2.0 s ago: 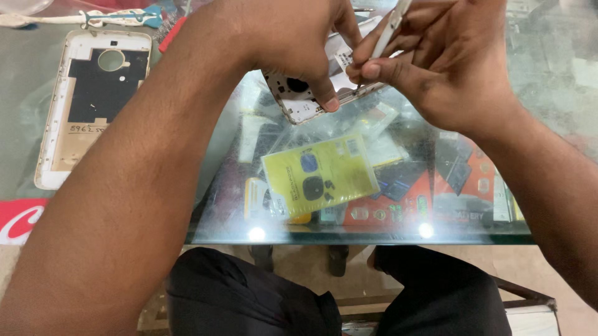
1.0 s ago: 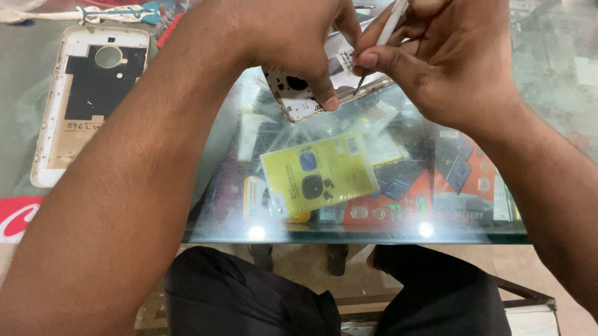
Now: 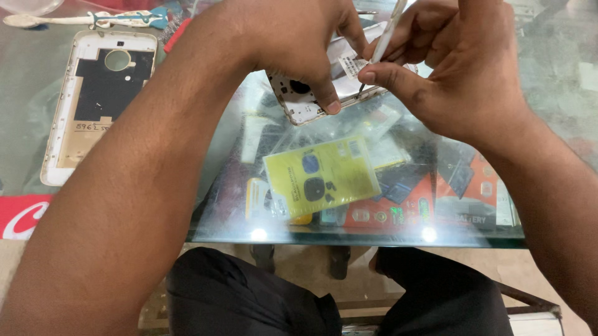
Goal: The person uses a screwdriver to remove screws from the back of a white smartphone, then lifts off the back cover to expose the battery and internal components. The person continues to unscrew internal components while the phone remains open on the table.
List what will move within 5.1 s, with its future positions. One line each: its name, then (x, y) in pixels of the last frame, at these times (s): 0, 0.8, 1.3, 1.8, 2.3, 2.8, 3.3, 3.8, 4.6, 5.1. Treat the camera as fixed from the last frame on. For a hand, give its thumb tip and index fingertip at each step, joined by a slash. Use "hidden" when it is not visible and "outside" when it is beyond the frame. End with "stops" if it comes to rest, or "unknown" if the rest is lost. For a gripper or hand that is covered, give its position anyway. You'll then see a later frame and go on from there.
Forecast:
white smartphone with exposed back: (337, 74) (338, 74) (336, 75) (336, 75) (337, 74) (336, 74) (335, 75) (337, 75) (346, 89) (349, 90)
white precision screwdriver: (386, 38) (407, 25) (414, 23) (413, 25) (414, 27) (405, 29) (411, 27) (416, 29) (405, 89) (412, 83)
left hand: (327, 116)/(352, 46) (317, 115)/(355, 51) (313, 116)/(353, 49) (314, 117)/(348, 48) (318, 116)/(347, 47) (318, 117)/(348, 51) (316, 115)/(345, 48) (311, 118)/(348, 48) (326, 133)/(322, 78) (327, 132)/(312, 83)
right hand: (377, 67)/outside (387, 42)/(410, 5) (392, 44)/(412, 25) (392, 45)/(418, 32) (394, 48)/(416, 32) (387, 56)/(414, 45) (395, 53)/(403, 39) (410, 37)/(417, 38) (406, 89)/(452, 91) (424, 83)/(429, 73)

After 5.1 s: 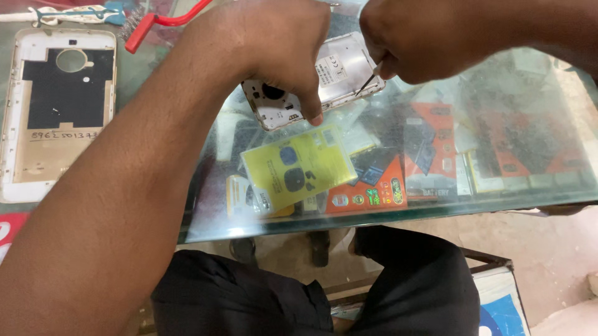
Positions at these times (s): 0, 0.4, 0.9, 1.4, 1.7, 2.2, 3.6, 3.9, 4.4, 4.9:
white precision screwdriver: (377, 71) (361, 91) (367, 87) (372, 83) (376, 80) (369, 28) (379, 40) stops
left hand: (302, 123)/(283, 75) (304, 125)/(283, 78) (305, 124)/(287, 74) (306, 122)/(291, 73) (306, 121)/(283, 72) (361, 47)/(351, 24) (351, 32)/(347, 26) (352, 39)/(347, 34) (349, 42)/(349, 29) (346, 43)/(340, 32)
right hand: (387, 70)/(391, 61) (412, 67)/(426, 56) (381, 78)/(400, 68) (407, 72)/(419, 67) (422, 63)/(400, 56) (385, 40)/(381, 31) (393, 32)/(388, 40) stops

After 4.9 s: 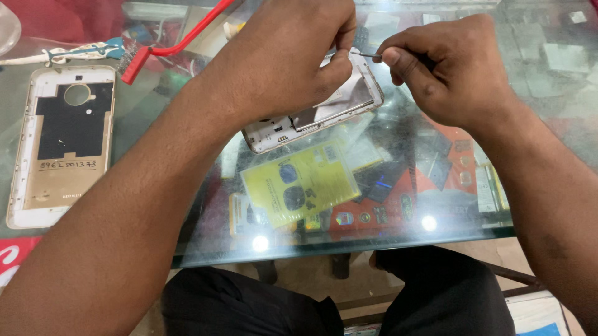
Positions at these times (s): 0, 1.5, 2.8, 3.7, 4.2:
white smartphone with exposed back: (314, 105) (318, 98) (288, 214) (314, 231) (316, 237)
white precision screwdriver: (376, 56) (379, 50) (374, 249) (384, 289) (390, 296)
left hand: (341, 59)/(333, 49) (333, 101)/(324, 70) (271, 169)/(278, 116) (341, 245)/(333, 203) (341, 253)/(334, 193)
right hand: (388, 48)/(385, 54) (386, 47)/(389, 48) (375, 234)/(349, 212) (409, 269)/(370, 280) (414, 270)/(374, 288)

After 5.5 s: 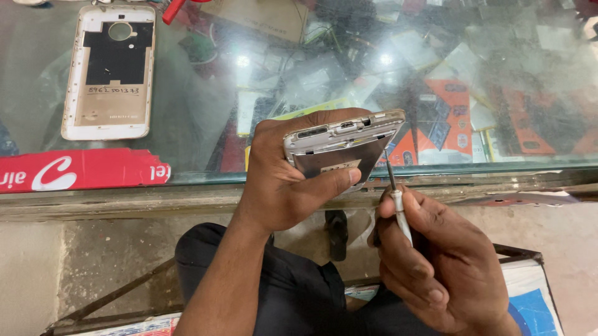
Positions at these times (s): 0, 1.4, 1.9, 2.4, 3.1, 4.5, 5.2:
white smartphone with exposed back: (342, 152) (343, 184) (334, 222) (339, 233) (331, 212) (333, 212) (331, 221)
white precision screwdriver: (401, 215) (416, 196) (397, 243) (407, 265) (392, 224) (393, 238) (399, 234)
left hand: (356, 172)/(361, 126) (359, 185)/(363, 153) (358, 206)/(364, 176) (360, 217)/(369, 180) (347, 203)/(354, 164) (355, 208)/(354, 171) (360, 217)/(354, 183)
right hand: (421, 194)/(385, 211) (416, 192)/(425, 177) (409, 238)/(369, 242) (419, 250)/(392, 273) (398, 237)/(386, 223) (409, 248)/(391, 254) (400, 244)/(403, 241)

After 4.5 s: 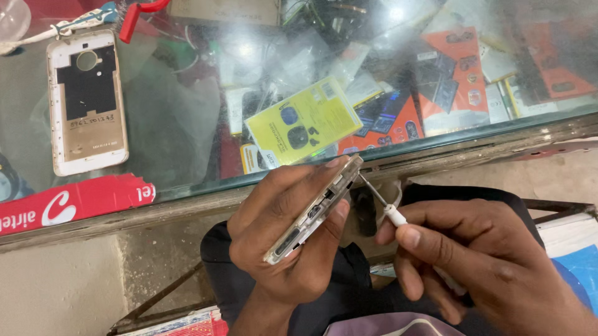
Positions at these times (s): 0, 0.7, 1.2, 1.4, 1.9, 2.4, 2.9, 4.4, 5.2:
white smartphone with exposed back: (314, 209) (314, 218) (313, 217) (318, 218) (319, 223) (321, 227) (326, 224) (312, 99) (304, 49)
white precision screwdriver: (398, 219) (398, 217) (409, 228) (406, 227) (411, 229) (414, 232) (421, 229) (479, 135) outside
left hand: (339, 200)/(327, 164) (347, 208)/(332, 176) (346, 207)/(330, 171) (350, 207)/(334, 173) (346, 208)/(335, 170) (347, 212)/(337, 178) (352, 212)/(337, 175) (327, 98)/(323, 28) (312, 55)/outside
right hand: (415, 228)/(398, 236) (398, 229)/(404, 224) (399, 231)/(419, 223) (387, 236)/(413, 208) (390, 226)/(420, 223) (392, 232)/(422, 231) (399, 227)/(428, 231) (473, 153)/(470, 113) outside

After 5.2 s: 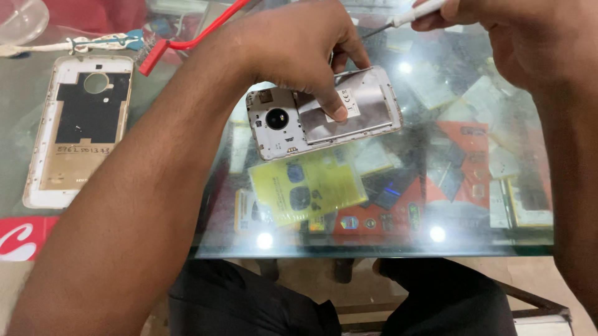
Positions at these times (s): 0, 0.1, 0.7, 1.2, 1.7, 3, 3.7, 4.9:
white precision screwdriver: (422, 10) (425, 30) (404, 55) (401, 60) (394, 66) (389, 74) (386, 71) (384, 71)
left hand: (332, 122)/(357, 63) (329, 123)/(356, 65) (334, 124)/(355, 68) (335, 124)/(353, 68) (331, 124)/(347, 65) (331, 121)/(334, 73) (331, 124)/(349, 69) (330, 123)/(345, 71)
right hand: (444, 13)/(435, 9) (446, 17)/(437, 17) (406, 57)/(415, 41) (392, 74)/(409, 66) (384, 89)/(429, 3) (378, 106)/(412, 21) (372, 112)/(425, 1) (364, 112)/outside

